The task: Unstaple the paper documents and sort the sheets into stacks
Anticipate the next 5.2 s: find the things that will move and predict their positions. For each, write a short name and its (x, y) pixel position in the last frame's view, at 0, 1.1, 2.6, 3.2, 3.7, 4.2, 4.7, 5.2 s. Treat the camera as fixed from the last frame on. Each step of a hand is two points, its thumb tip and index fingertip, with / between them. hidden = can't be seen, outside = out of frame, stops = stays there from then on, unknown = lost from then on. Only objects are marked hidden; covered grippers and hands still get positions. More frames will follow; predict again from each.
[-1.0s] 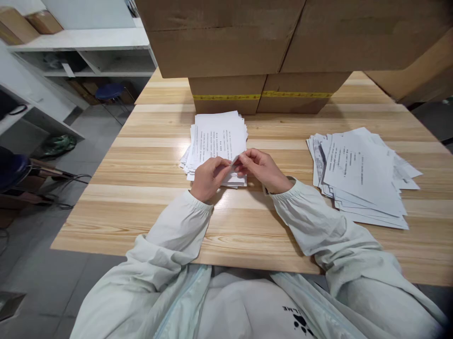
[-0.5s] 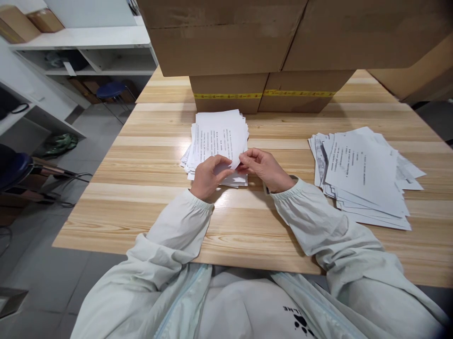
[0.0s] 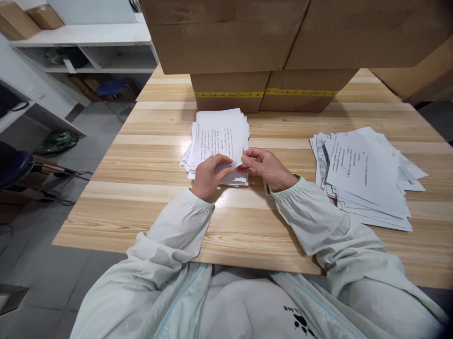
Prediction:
white sheet with printed headings: (219, 139) (219, 140) (243, 131) (266, 156) (346, 139) (253, 172) (265, 186) (269, 191)
white sheet with dense text: hidden hidden (249, 79) (215, 152) (234, 159) hidden hidden hidden
left hand: (233, 169)/(231, 163) (239, 168)/(233, 164) (188, 155)/(190, 153) (214, 154)/(218, 146) (218, 157)/(223, 150) (235, 173)/(247, 169) (246, 187)/(247, 183) (254, 193)/(255, 189)
right hand: (241, 158)/(242, 159) (233, 163)/(240, 163) (255, 145)/(253, 144) (278, 171)/(278, 178) (327, 162)/(316, 171) (270, 185)/(286, 164) (268, 196)/(270, 192) (282, 195)/(276, 195)

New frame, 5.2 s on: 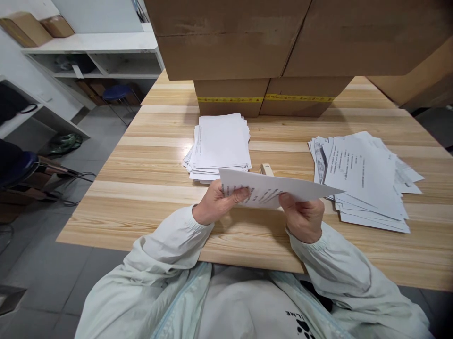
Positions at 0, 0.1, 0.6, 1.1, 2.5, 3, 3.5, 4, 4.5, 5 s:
white sheet with printed headings: (268, 190) (272, 202) (298, 247) (305, 235) (293, 242) (296, 244) (347, 247) (361, 171) stops
left hand: (253, 192)/(255, 189) (258, 196)/(258, 188) (270, 233)/(280, 225) (278, 222)/(285, 218) (273, 219)/(281, 216) (271, 217)/(281, 216) (293, 237)/(308, 252) (229, 162)/(230, 155) (229, 167)/(227, 156) (224, 149)/(225, 153)
right hand: (280, 194)/(275, 195) (291, 196)/(284, 195) (304, 227)/(299, 223) (313, 209)/(307, 207) (256, 164)/(253, 166) (266, 157)/(263, 147) (358, 279)/(352, 295) (369, 175)/(381, 187) (262, 159)/(253, 156) (246, 157)/(240, 148)

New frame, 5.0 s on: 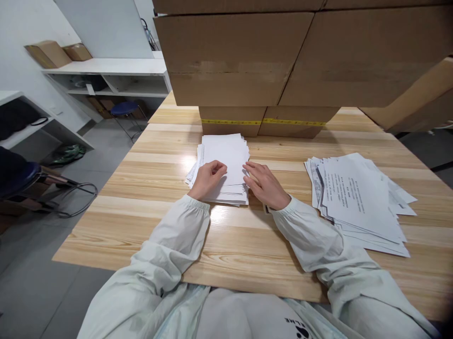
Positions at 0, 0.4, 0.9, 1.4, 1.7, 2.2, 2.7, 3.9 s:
blank-backed white sheet: (224, 158) (225, 158) (223, 156) (223, 154) (223, 154) (223, 154) (222, 154) (234, 185)
left hand: (226, 168)/(227, 172) (226, 166)/(227, 169) (233, 164)/(228, 172) (221, 169)/(222, 151) (235, 178)/(236, 173) (239, 184)/(237, 173) (229, 172)/(224, 177) (213, 172)/(218, 165)
right hand: (246, 176)/(241, 166) (244, 179)/(239, 163) (238, 187)/(231, 167) (250, 174)/(245, 171) (250, 174)/(243, 172) (250, 175)/(242, 171) (251, 174)/(246, 172) (244, 178)/(256, 147)

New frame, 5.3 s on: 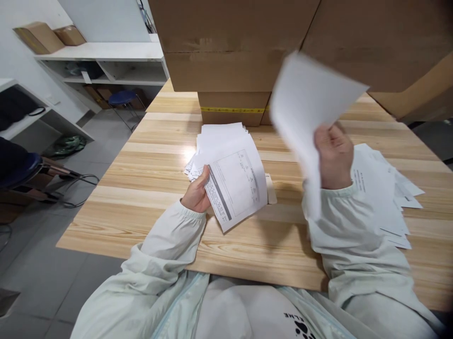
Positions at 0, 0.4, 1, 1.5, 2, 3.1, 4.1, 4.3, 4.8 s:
blank-backed white sheet: (311, 108) (241, 184) (253, 190) (262, 201) (263, 200) (285, 255) (288, 249) (295, 254) (293, 259)
white sheet with printed form: (235, 184) (215, 215) hidden hidden hidden hidden hidden hidden hidden
left hand: (208, 164)/(220, 158) (208, 162)/(225, 161) (230, 192)/(229, 183) (249, 202)/(248, 195) (250, 201)/(247, 198) (258, 233)/(264, 211) (256, 216)/(263, 216) (264, 217)/(269, 217) (266, 218)/(266, 214)
right hand: (318, 127)/(308, 138) (257, 162)/(264, 173) (256, 198)/(259, 189) (261, 205)/(269, 199) (262, 205)/(269, 199) (298, 233)/(294, 233) (321, 186)/(314, 181) (280, 173)/(276, 176) (254, 168)/(253, 176)

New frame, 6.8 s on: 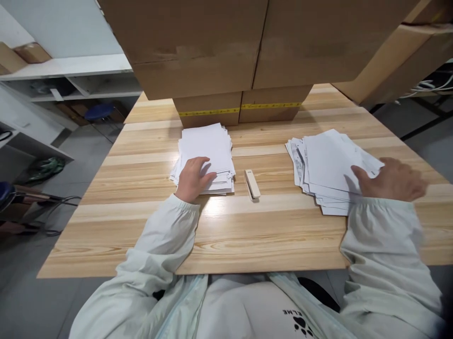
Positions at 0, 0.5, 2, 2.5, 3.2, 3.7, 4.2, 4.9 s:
blank-backed white sheet: (335, 163) (310, 164) stops
blank-backed white sheet: (206, 148) (206, 148) (200, 147) (195, 143) stops
left hand: (212, 173)/(210, 162) (212, 174)/(210, 165) (208, 158)/(203, 162) (209, 153)/(207, 160) (202, 157)/(192, 138) (206, 162)/(213, 158) (213, 154)/(213, 161) (213, 155)/(213, 159)
right hand: (348, 164)/(362, 162) (230, 162)/(226, 164) (216, 169)/(212, 155) (212, 173)/(206, 154) (224, 158)/(219, 152) (229, 159)/(225, 159) (218, 167)/(213, 160) (214, 167)/(216, 163)

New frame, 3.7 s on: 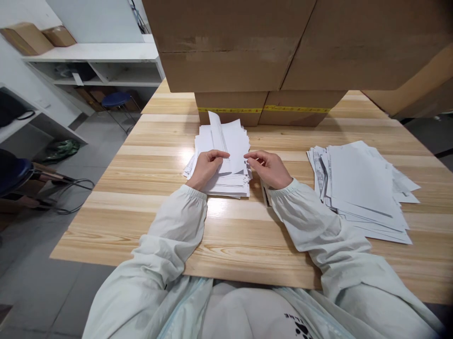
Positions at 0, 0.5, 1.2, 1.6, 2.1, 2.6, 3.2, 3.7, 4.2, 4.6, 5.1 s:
blank-backed white sheet: (216, 141) (216, 141) (215, 141) (215, 141) (217, 140) (222, 131) (265, 199) (406, 200) (315, 202) (260, 204) (257, 214)
plain white sheet: hidden hidden hidden hidden hidden hidden (249, 252) (248, 196) (247, 206) (242, 249) hidden
left hand: (222, 160)/(230, 157) (232, 154)/(230, 160) (231, 155)/(230, 159) (233, 154)/(230, 160) (233, 161)/(228, 161) (233, 170)/(233, 177) (226, 177)/(227, 166) (220, 179)/(225, 177) (224, 182)/(229, 182) (240, 197)/(247, 192) (249, 210)/(246, 197)
right hand: (248, 160)/(243, 159) (236, 168)/(230, 159) (233, 167)/(233, 163) (233, 169)/(233, 163) (234, 166)/(238, 168) (257, 138)/(240, 153) (286, 191)/(278, 191) (354, 180)/(335, 192) unknown

